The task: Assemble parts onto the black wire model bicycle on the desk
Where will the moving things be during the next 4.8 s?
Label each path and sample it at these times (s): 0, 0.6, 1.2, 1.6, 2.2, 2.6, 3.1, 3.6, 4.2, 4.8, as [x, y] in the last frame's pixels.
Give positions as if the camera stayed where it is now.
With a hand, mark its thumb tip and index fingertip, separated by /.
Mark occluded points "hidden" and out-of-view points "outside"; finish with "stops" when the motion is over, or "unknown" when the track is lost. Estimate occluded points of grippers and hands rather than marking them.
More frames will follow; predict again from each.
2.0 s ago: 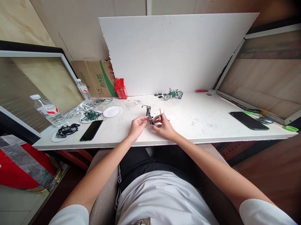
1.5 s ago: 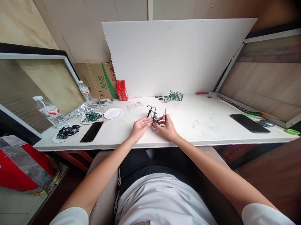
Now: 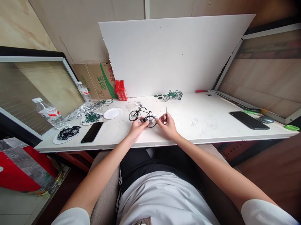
small thin screwdriver: [166, 111] [167, 112] [166, 111] [166, 112] [168, 110] [160, 117] [159, 118] [158, 118] [157, 118] [158, 111]
right hand: [156, 119]/[164, 120] [155, 120]/[166, 120] [155, 120]/[165, 120] [155, 120]/[165, 121] [166, 111]/[166, 120] [160, 123]/[162, 123] [159, 123]/[161, 124] [158, 125]/[160, 124] [160, 124]/[159, 124] [155, 120]/[156, 119]

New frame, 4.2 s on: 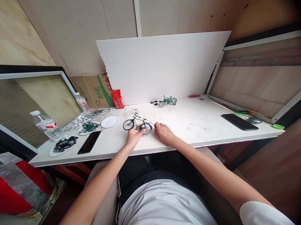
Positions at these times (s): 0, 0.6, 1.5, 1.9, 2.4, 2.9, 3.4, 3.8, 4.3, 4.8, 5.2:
small thin screwdriver: [153, 124] [153, 118] [153, 119] [153, 120] [153, 120] [152, 123] [153, 121] [154, 119] stops
right hand: [156, 130]/[155, 130] [151, 126]/[152, 126] [150, 127]/[153, 127] stops

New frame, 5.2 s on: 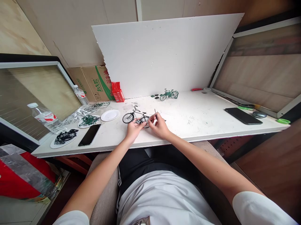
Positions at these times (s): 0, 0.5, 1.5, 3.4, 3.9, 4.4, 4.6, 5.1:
black wire model bicycle: [136, 117] [136, 117] [137, 117] [136, 118] [134, 118] [124, 114] stops
small thin screwdriver: [155, 112] [152, 115] [149, 135] hidden hidden hidden [140, 151] [153, 119]
left hand: [147, 122]/[142, 118] [146, 121]/[141, 119] [147, 121]/[142, 118] [146, 121]/[142, 119] [143, 119]/[138, 117] [133, 116]/[129, 115] stops

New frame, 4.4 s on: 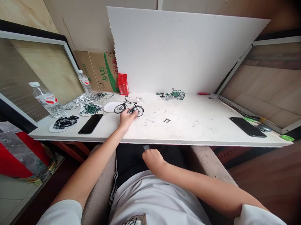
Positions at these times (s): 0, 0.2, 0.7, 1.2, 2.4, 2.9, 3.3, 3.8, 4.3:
black wire model bicycle: [129, 108] [129, 109] [129, 110] [129, 110] [137, 111] stops
small thin screwdriver: hidden [141, 148] [157, 118] hidden hidden hidden hidden hidden hidden
left hand: [139, 111]/[134, 109] [138, 112]/[134, 110] [139, 112]/[133, 110] [138, 112]/[133, 110] [148, 117]/[143, 114] [148, 118]/[143, 114] stops
right hand: [150, 160]/[146, 160] [154, 144]/[149, 145] [161, 117]/[161, 119] [144, 118]/[144, 121] [149, 117]/[150, 119] stops

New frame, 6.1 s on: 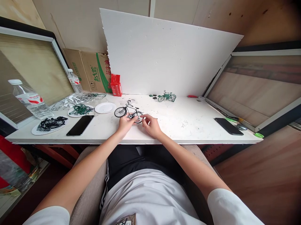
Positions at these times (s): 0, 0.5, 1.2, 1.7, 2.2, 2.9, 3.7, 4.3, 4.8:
black wire model bicycle: [129, 112] [129, 112] [129, 112] [129, 112] [131, 112] [134, 114] stops
left hand: [139, 116]/[134, 114] [139, 116]/[135, 114] [139, 116]/[135, 115] [140, 116]/[135, 115] [141, 119]/[136, 115] [140, 121]/[140, 115] stops
right hand: [143, 120]/[139, 117] [142, 121]/[138, 118] [143, 121]/[139, 118] [143, 121]/[140, 119] [142, 121]/[141, 121] [143, 122]/[143, 120] [143, 119]/[144, 124] [143, 119]/[144, 124] [142, 122]/[143, 122]

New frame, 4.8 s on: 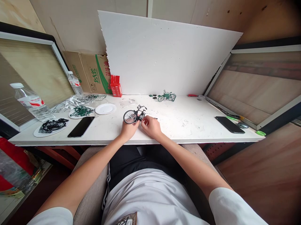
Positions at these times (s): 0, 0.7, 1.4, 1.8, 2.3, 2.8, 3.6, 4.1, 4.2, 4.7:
left hand: [138, 120]/[140, 116] [139, 120]/[140, 116] [139, 120]/[140, 116] [140, 120]/[141, 116] [140, 120]/[140, 116] [138, 116]/[134, 113] [140, 117]/[134, 114] [137, 114]/[132, 113] stops
right hand: [142, 122]/[143, 122] [144, 118]/[144, 124] [144, 118]/[144, 123] [144, 117]/[144, 123] [144, 118]/[144, 122] [157, 116]/[155, 113] [157, 117]/[154, 118] [144, 120]/[144, 122] stops

